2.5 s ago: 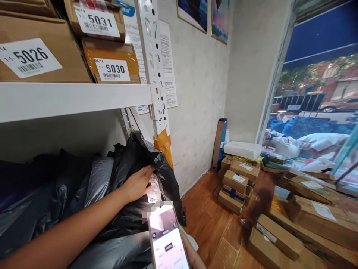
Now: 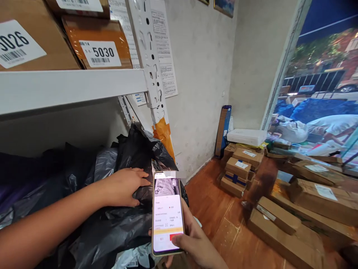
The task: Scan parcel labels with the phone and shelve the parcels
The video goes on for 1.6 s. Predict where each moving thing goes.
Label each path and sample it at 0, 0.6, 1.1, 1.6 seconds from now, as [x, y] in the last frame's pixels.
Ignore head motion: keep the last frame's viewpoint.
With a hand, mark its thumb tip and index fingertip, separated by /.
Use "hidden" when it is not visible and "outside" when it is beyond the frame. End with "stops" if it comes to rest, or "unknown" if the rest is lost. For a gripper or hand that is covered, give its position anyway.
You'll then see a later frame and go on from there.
smartphone: [167, 214] [203, 222] [199, 224] [194, 227]
black plastic mailer parcel: [147, 158] [152, 168] [155, 175] [151, 176]
left hand: [140, 203]/[153, 185] [134, 203]/[149, 181] [154, 166]/[154, 172] [166, 162]/[161, 163]
right hand: [169, 242]/[169, 193] [206, 243]/[208, 204] [214, 254]/[199, 202] [209, 255]/[193, 207]

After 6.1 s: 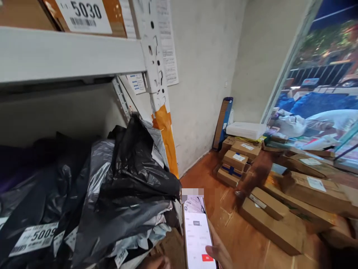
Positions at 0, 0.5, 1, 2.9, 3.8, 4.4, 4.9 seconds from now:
smartphone: [198, 235] [191, 267] outside outside outside outside outside
right hand: [206, 244]/[197, 213] [189, 262]/[190, 245] outside outside outside outside outside

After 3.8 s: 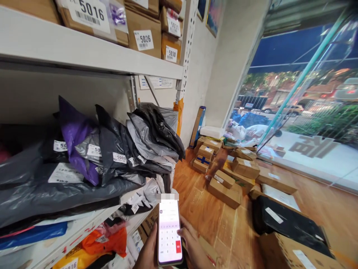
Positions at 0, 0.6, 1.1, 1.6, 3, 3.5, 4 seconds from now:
smartphone: [169, 230] [169, 231] [169, 230] [169, 230] hidden [203, 211] [200, 196]
left hand: [156, 220]/[171, 216] [158, 222]/[170, 218] [157, 224]/[172, 217] [162, 235]/[165, 212] [151, 197]/[149, 194] [164, 176]/[161, 174] unknown

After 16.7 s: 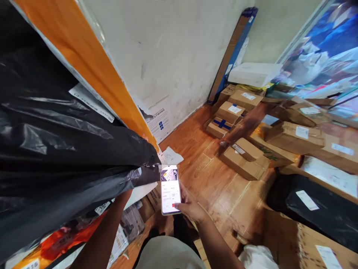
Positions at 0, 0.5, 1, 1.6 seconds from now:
smartphone: [170, 190] [183, 193] [174, 199] [174, 204]
right hand: [173, 206]/[172, 179] [185, 209]/[185, 183] [176, 217]/[175, 188] [178, 223]/[175, 192]

